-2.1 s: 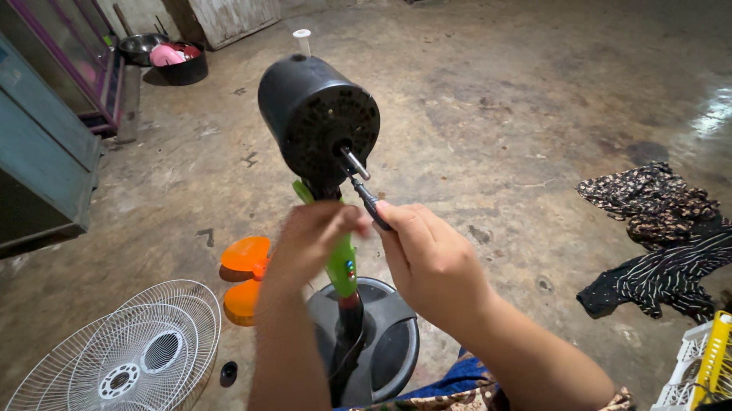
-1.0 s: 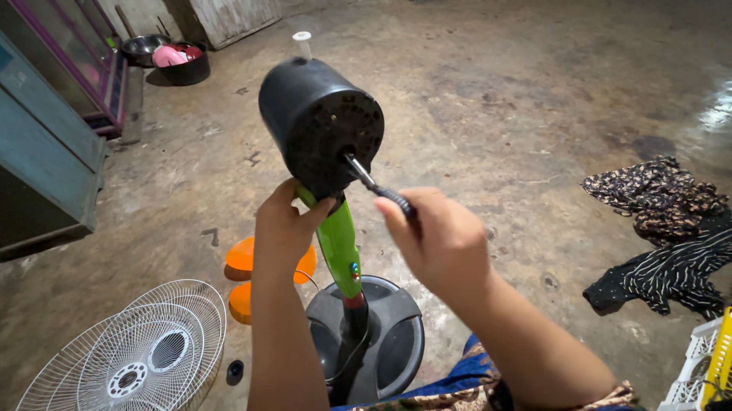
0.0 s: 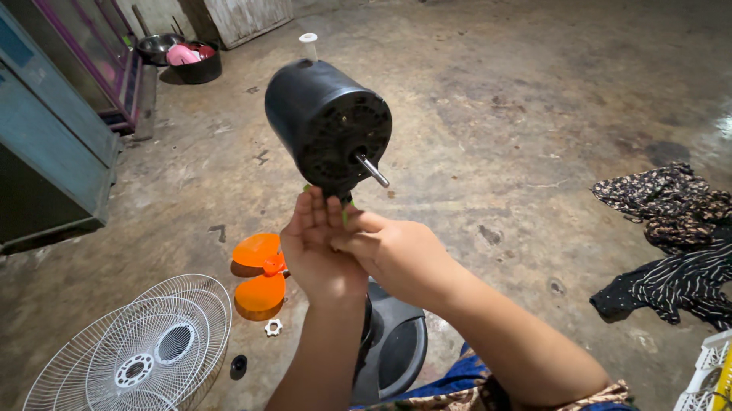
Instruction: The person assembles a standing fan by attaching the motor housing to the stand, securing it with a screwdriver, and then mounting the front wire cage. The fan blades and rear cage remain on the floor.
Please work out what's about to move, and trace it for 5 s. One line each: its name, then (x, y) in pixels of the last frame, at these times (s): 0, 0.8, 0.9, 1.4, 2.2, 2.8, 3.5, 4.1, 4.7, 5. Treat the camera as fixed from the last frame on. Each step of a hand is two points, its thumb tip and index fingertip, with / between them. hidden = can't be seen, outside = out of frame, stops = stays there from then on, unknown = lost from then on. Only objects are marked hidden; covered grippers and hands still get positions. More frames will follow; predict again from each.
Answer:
black-handled screwdriver: (433, 206) (410, 225) (415, 220) (428, 213) (493, 188) hidden hidden hidden hidden hidden
standing fan with black motor housing and green neck: (328, 123) (328, 123) (328, 123) (336, 122) (353, 118) (353, 118) (353, 118) (350, 122) stops
left hand: (293, 216)/(308, 202) (315, 199)/(271, 165) (336, 217)/(284, 159) (353, 216)/(346, 198) (316, 195)/(286, 165) (352, 201)/(346, 189) (352, 200)/(365, 199) (361, 213)/(255, 151) (371, 207)/(282, 139) (368, 204)/(292, 135)
right hand: (353, 255)/(334, 248) (377, 236)/(379, 226) (380, 229)/(384, 221) (388, 212)/(389, 198) (429, 164)/(442, 146) (397, 172)/(407, 158) (379, 210)/(376, 202) (386, 179)/(377, 174) (378, 175)/(387, 169) (376, 170)/(399, 138)

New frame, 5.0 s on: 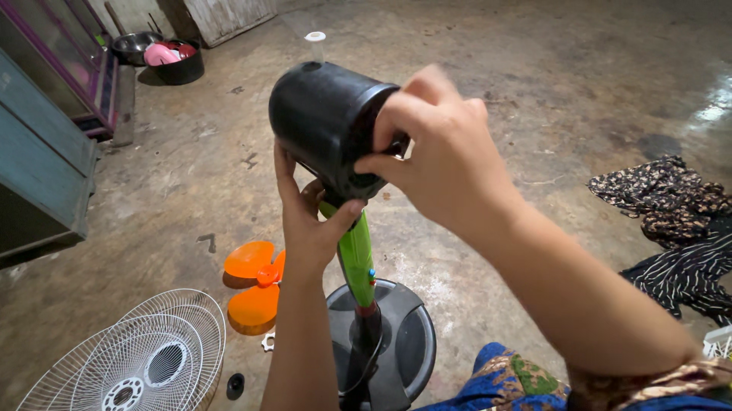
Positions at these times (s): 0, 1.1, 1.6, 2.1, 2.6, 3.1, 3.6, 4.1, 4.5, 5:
black-handled screwdriver: hidden (497, 229) (399, 199) (388, 205) (394, 207) (396, 205) (393, 203) (398, 206) (397, 200) (389, 212)
left hand: (361, 206)/(278, 138) (283, 204)/(264, 183) (379, 212)/(420, 203) (362, 201)/(387, 182) (368, 198)/(391, 179) (367, 197)/(389, 180) (370, 199)/(392, 183) (372, 201)/(395, 189) (371, 203)/(397, 189) (367, 203)/(389, 190)
right hand: (368, 171)/(390, 137) (485, 253)/(454, 206) (411, 259)/(412, 250) (404, 239)/(416, 240) (413, 236)/(421, 234) (414, 237)/(420, 233) (412, 228)/(417, 214) (402, 242)/(429, 213) (415, 230)/(431, 212) (386, 252)/(423, 219)

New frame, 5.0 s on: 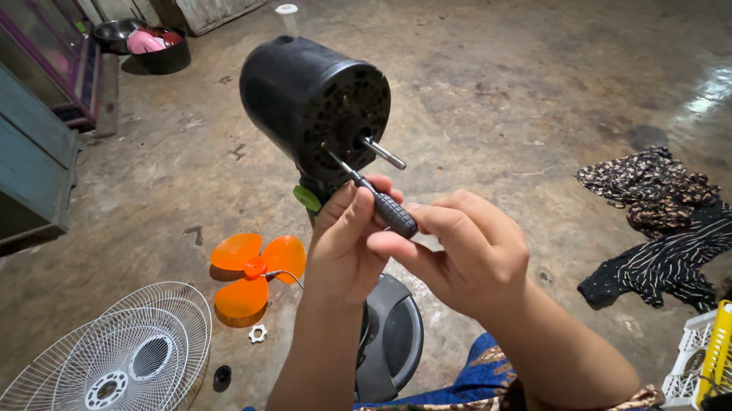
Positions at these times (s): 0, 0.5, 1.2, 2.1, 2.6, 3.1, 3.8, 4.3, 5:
black-handled screwdriver: (377, 201) (376, 195) (369, 193) (368, 183) (371, 175) (379, 174) (385, 175) (388, 170) (379, 175)
left hand: (355, 193)/(378, 179) (355, 194)/(385, 186) (354, 203)/(379, 179) (358, 194)/(380, 169) (243, 197)/(231, 174) (316, 175)/(273, 131) (325, 176)/(274, 134) stops
right hand: (374, 241)/(410, 207) (388, 246)/(408, 210) (381, 231)/(403, 200) (398, 215)/(394, 197) (400, 209)/(390, 185) (393, 200)/(402, 172) (384, 192)/(421, 188) (396, 189)/(414, 157) (379, 196)/(398, 174)

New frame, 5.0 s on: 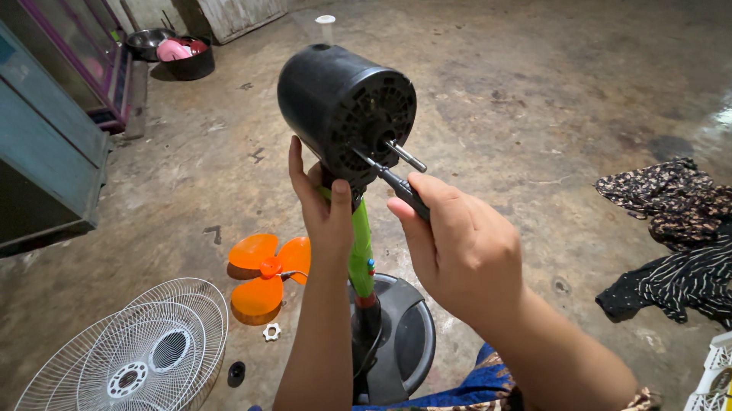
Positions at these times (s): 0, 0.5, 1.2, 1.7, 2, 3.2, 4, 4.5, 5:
black-handled screwdriver: (397, 184) (405, 182) (413, 178) (474, 181) (444, 190) (397, 201) (411, 182) (423, 168) (401, 203)
standing fan with black motor housing and green neck: (347, 112) (345, 115) (343, 114) (334, 115) (331, 115) (338, 116) (344, 113) (345, 113) (344, 243)
left hand: (343, 178)/(294, 143) (346, 181)/(294, 143) (345, 184)/(293, 145) (340, 190)/(269, 148) (330, 194)/(277, 154) (354, 198)/(349, 186) (280, 202)/(285, 136) (291, 198)/(279, 141) (335, 204)/(297, 172)
right hand: (396, 204)/(416, 183) (412, 188)/(429, 187) (435, 173)/(443, 179) (443, 164)/(448, 142) (411, 182)/(411, 151) (370, 202)/(377, 184) (398, 137)/(384, 109) (393, 145)/(389, 117) (375, 182)/(357, 151)

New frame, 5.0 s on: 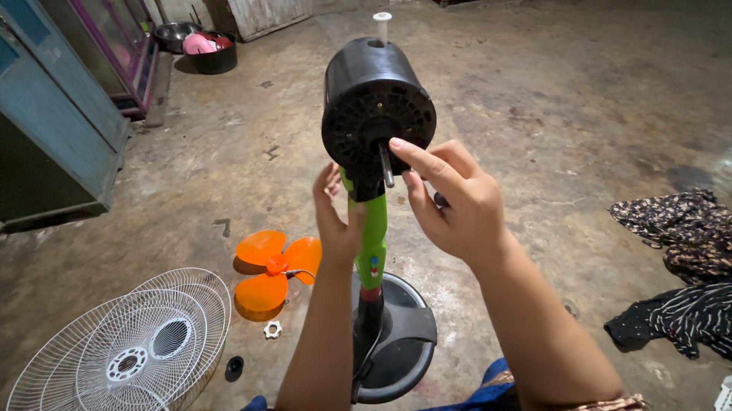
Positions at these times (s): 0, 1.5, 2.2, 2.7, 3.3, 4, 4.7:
black-handled screwdriver: (440, 199) (286, 260) (255, 320) (276, 333) (259, 346) (253, 292) (278, 271)
white wire fan cage with open slotted hub: (127, 363) (127, 363) (127, 363) (122, 359) (190, 320) (172, 218) (119, 125)
left hand: (364, 199)/(328, 164) (201, 211)/(192, 187) outside/(157, 379) outside/(154, 398) (173, 391)/(176, 374) (161, 323)/(152, 311) (89, 308)/(67, 267)
right hand: (414, 176)/(402, 144) (283, 259)/(276, 255) (245, 323)/(248, 320) (259, 335)/(254, 332) (243, 313)/(239, 317) (248, 278)/(246, 253) (258, 230)/(253, 212)

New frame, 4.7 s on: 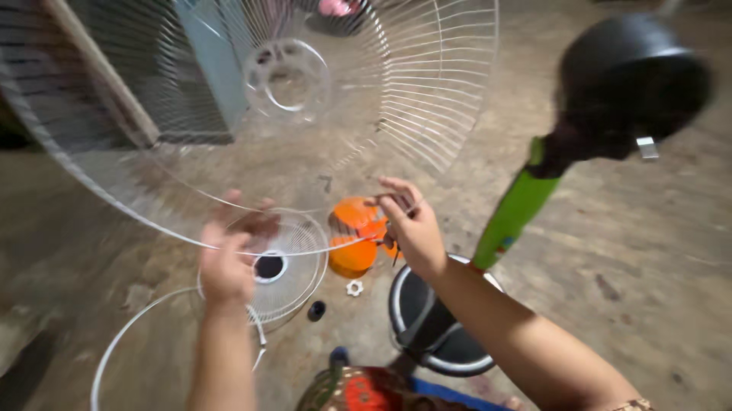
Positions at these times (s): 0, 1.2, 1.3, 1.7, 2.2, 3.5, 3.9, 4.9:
black-handled screwdriver: (395, 248) outside outside outside outside outside outside hidden
white wire fan cage with open slotted hub: (287, 80) (561, 152) (556, 143) (558, 126) (563, 115) (560, 114) (581, 121) (569, 182)
left hand: (244, 234)/(234, 195) (370, 166)/(395, 147) (367, 161)/(392, 143) (378, 130)/(396, 118) (393, 117)/(401, 105) (397, 117)/(379, 85) (401, 126)/(359, 78) (351, 275)/(355, 278)
right hand: (387, 204)/(384, 185) outside outside outside outside outside outside unknown

